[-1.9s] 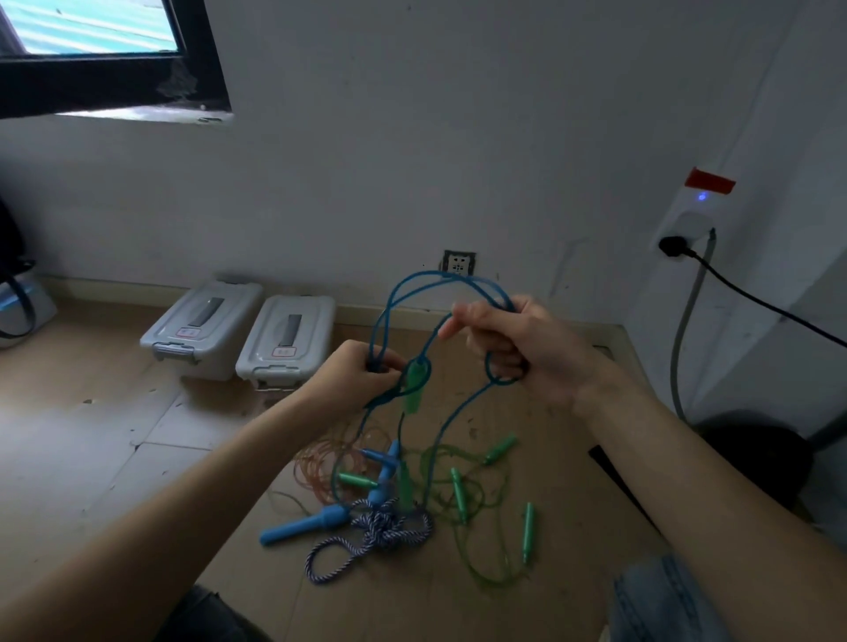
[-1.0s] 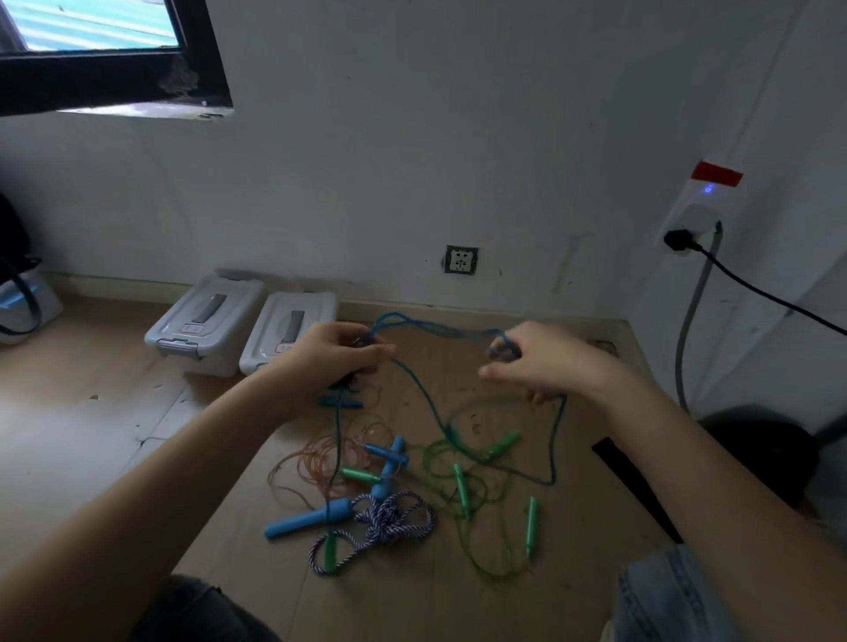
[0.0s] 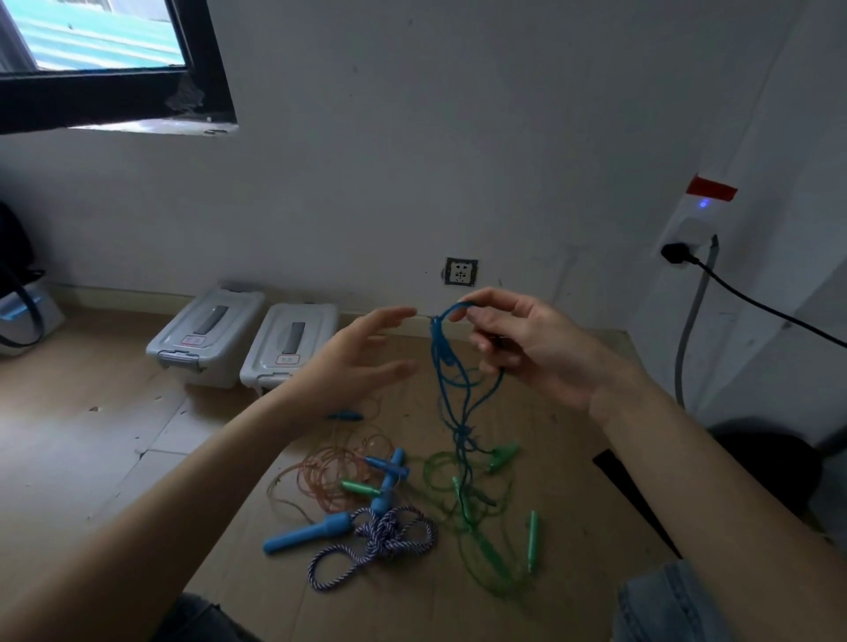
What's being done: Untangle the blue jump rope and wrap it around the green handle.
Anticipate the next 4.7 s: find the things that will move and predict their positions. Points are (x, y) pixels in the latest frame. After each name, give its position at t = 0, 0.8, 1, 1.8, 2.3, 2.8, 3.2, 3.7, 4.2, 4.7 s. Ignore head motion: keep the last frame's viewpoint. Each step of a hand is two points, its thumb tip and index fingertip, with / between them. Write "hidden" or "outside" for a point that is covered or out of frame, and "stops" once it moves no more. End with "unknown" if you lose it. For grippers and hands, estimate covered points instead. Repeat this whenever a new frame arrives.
blue jump rope with green handles: (457, 397) (446, 382) (466, 395) (469, 383) (428, 361) (452, 404) (453, 419) (447, 383) (427, 449) (440, 458)
left hand: (418, 362)/(426, 317) (433, 316)/(428, 324) (463, 364)/(464, 370) (400, 343)/(409, 342) (309, 270)/(299, 277) (424, 437)/(431, 399) (451, 444)/(425, 418) (442, 367)/(468, 376) (412, 302)/(444, 322) (448, 378)/(451, 386)
right hand: (461, 314)/(451, 320) (475, 307)/(464, 318) (470, 321)/(471, 333) (492, 299)/(520, 307) (498, 322)/(505, 333) (461, 323)/(431, 327) (459, 329)/(430, 323) (491, 314)/(463, 306) (468, 408)/(466, 404) (470, 330)/(466, 361)

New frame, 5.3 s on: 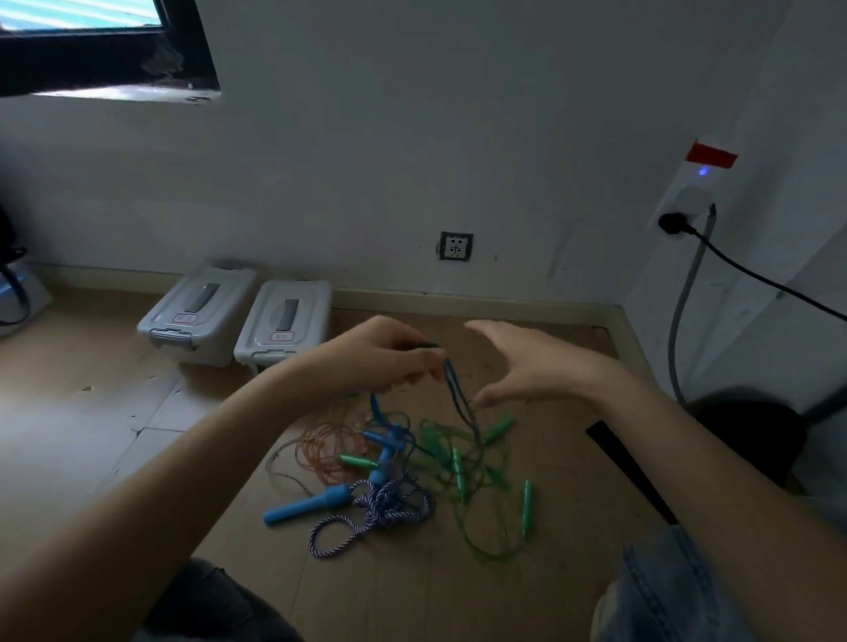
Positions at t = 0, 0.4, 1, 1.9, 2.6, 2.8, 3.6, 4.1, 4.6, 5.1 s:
blue jump rope with green handles: (453, 390) (450, 328) (458, 292) (432, 363) (452, 383) (425, 446) (424, 354) (427, 358) (439, 466) (440, 501)
left hand: (447, 355)/(444, 377) (400, 390)/(382, 418) (390, 320)/(392, 325) (427, 371)/(429, 403) (456, 376)/(454, 413) (443, 382)/(442, 411) (415, 399)/(429, 397) (414, 384)/(419, 386) (426, 489)/(420, 494) (418, 517)/(426, 517)
right hand: (463, 402)/(452, 327) (542, 257)/(528, 275) (471, 293)/(464, 318) (494, 352)/(515, 355) (471, 405)/(441, 351) (457, 378)/(457, 386) (464, 348)/(455, 350) (465, 345)/(472, 370) (461, 455)/(457, 459) (464, 525)/(456, 485)

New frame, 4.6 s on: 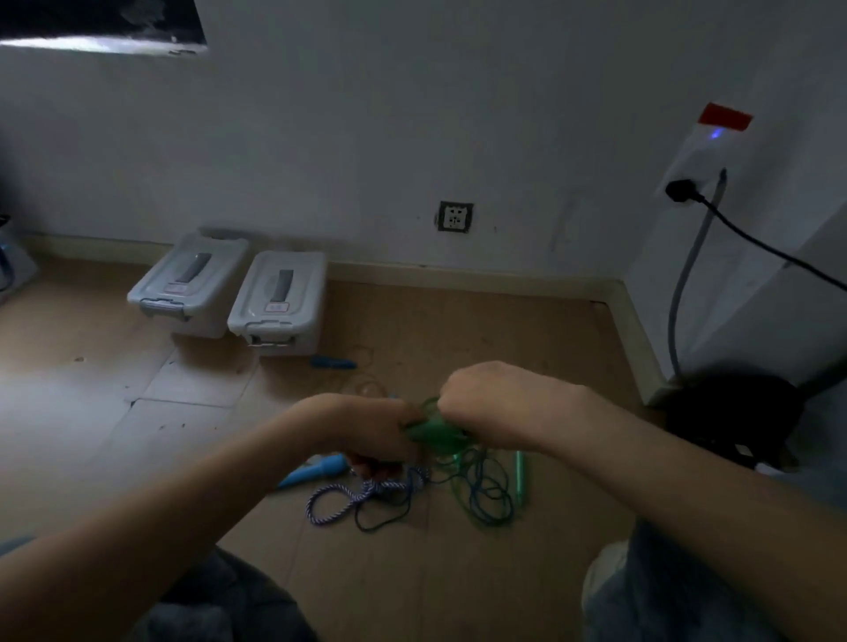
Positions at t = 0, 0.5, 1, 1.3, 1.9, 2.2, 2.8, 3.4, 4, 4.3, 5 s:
blue jump rope with green handles: (437, 432) (437, 464) (468, 360) (405, 284) (466, 435) (479, 329) (402, 331) (478, 372) (405, 248) (438, 359) (472, 413)
left hand: (423, 454)/(417, 459) (414, 480)/(423, 480) (462, 394)/(479, 399) (408, 302)/(409, 304) (448, 449)/(438, 445) (466, 369)/(473, 326) (399, 346)/(380, 338) (468, 405)/(465, 366) (403, 278)/(411, 276) (418, 380)/(416, 360) (450, 424)/(447, 422)
right hand: (459, 421)/(454, 425) (462, 487)/(454, 447) (442, 327)/(447, 354) (433, 322)/(435, 358) (452, 380)/(482, 403) (472, 362)/(503, 380) (431, 340)/(453, 374) (479, 393)/(504, 401) (440, 339)/(472, 378) (474, 296)/(509, 322) (466, 286)/(512, 325)

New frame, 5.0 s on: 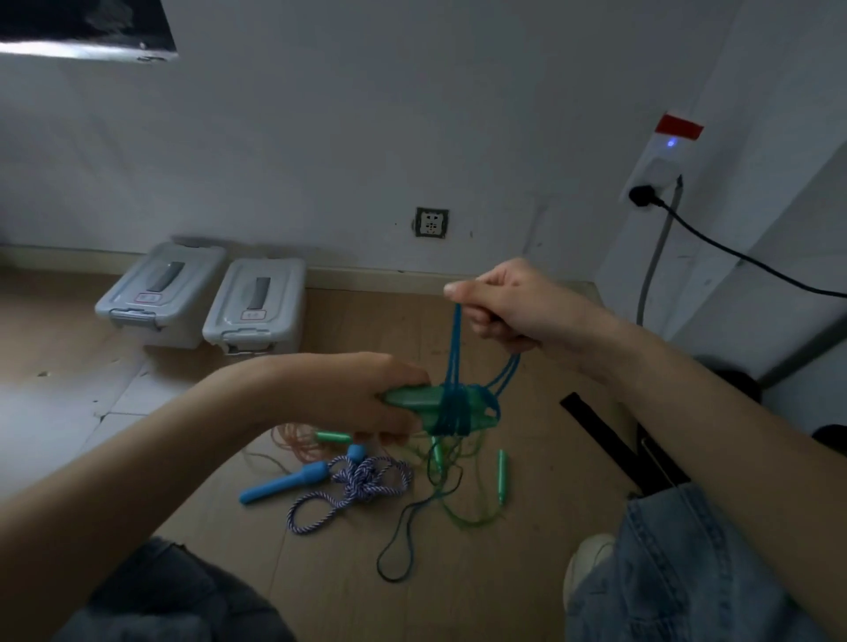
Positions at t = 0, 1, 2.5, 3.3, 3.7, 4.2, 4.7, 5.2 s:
blue jump rope with green handles: (447, 408) (429, 265) (476, 343) (273, 243) (413, 258) (364, 260) (479, 435) (445, 284)
left hand: (427, 420)/(423, 418) (421, 304)/(437, 297) (457, 367)/(454, 357) (269, 253)/(257, 240) (403, 268)/(404, 260) (350, 274)/(332, 260) (453, 433)/(473, 419) (418, 299)/(431, 300)
right hand: (439, 286)/(482, 322) (431, 360)/(409, 364) (457, 356)/(466, 367) (466, 303)/(456, 304) (394, 324)/(384, 317) (410, 314)/(454, 348) (440, 345)/(474, 378) (418, 346)/(429, 378)

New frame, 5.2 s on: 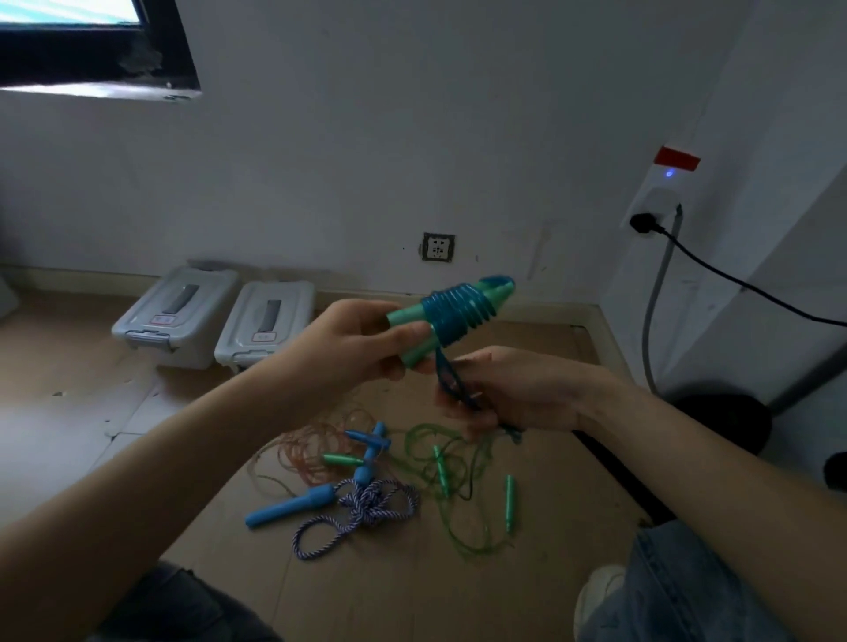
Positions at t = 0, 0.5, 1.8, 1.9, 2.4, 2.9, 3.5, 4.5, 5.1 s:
blue jump rope with green handles: (453, 314) (405, 281) (413, 336) (435, 351) (475, 414) (391, 267) (458, 392) (443, 355) (445, 367)
left hand: (427, 329)/(439, 329) (386, 292)/(398, 289) (391, 338)/(391, 324) (411, 355)/(419, 336) (436, 407)/(460, 412) (376, 287)/(387, 280) (431, 399)/(445, 392) (417, 365)/(425, 362) (416, 386)/(421, 372)
right hand: (426, 372)/(436, 403) (423, 350)/(442, 401) (433, 335)/(489, 360) (452, 319)/(500, 338) (441, 368)/(468, 394) (453, 307)/(493, 357) (447, 337)/(506, 367) (454, 305)/(483, 341) (445, 307)/(487, 348)

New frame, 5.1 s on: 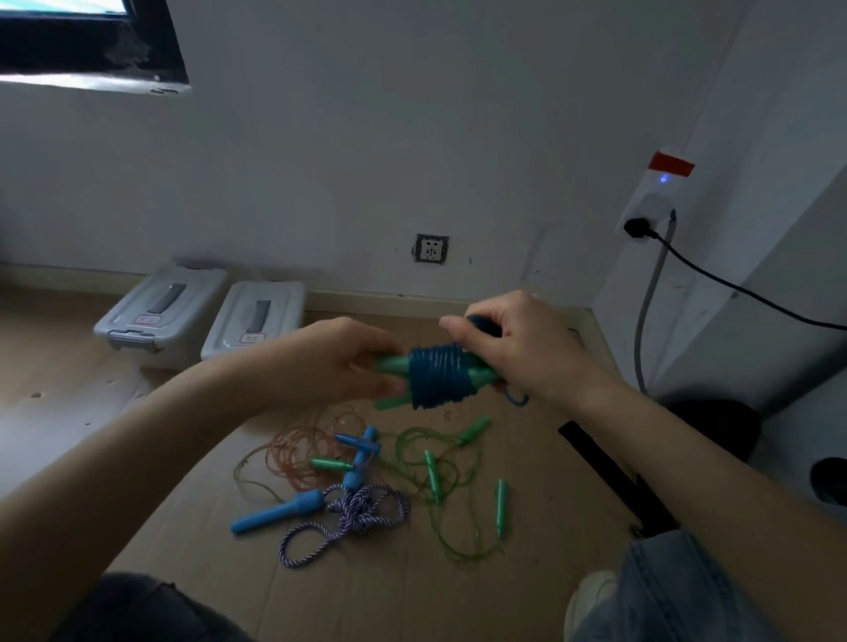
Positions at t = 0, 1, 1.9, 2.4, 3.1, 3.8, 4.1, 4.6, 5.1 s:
blue jump rope with green handles: (438, 375) (367, 316) (344, 318) (388, 371) (396, 337) (409, 382) (409, 376) (363, 316) (376, 346)
left hand: (408, 395)/(414, 380) (392, 316)/(399, 328) (367, 318)/(359, 324) (406, 387)/(398, 381) (422, 351)/(409, 314) (432, 396)/(430, 342) (411, 402)/(418, 348) (386, 326)/(380, 339) (384, 318)/(395, 339)
right hand: (438, 313)/(482, 356) (448, 286)/(448, 275) (436, 337)/(425, 329) (462, 286)/(469, 294) (442, 326)/(427, 319) (438, 372)/(429, 359) (431, 354)/(431, 352) (429, 319)/(460, 353) (422, 358)/(448, 385)

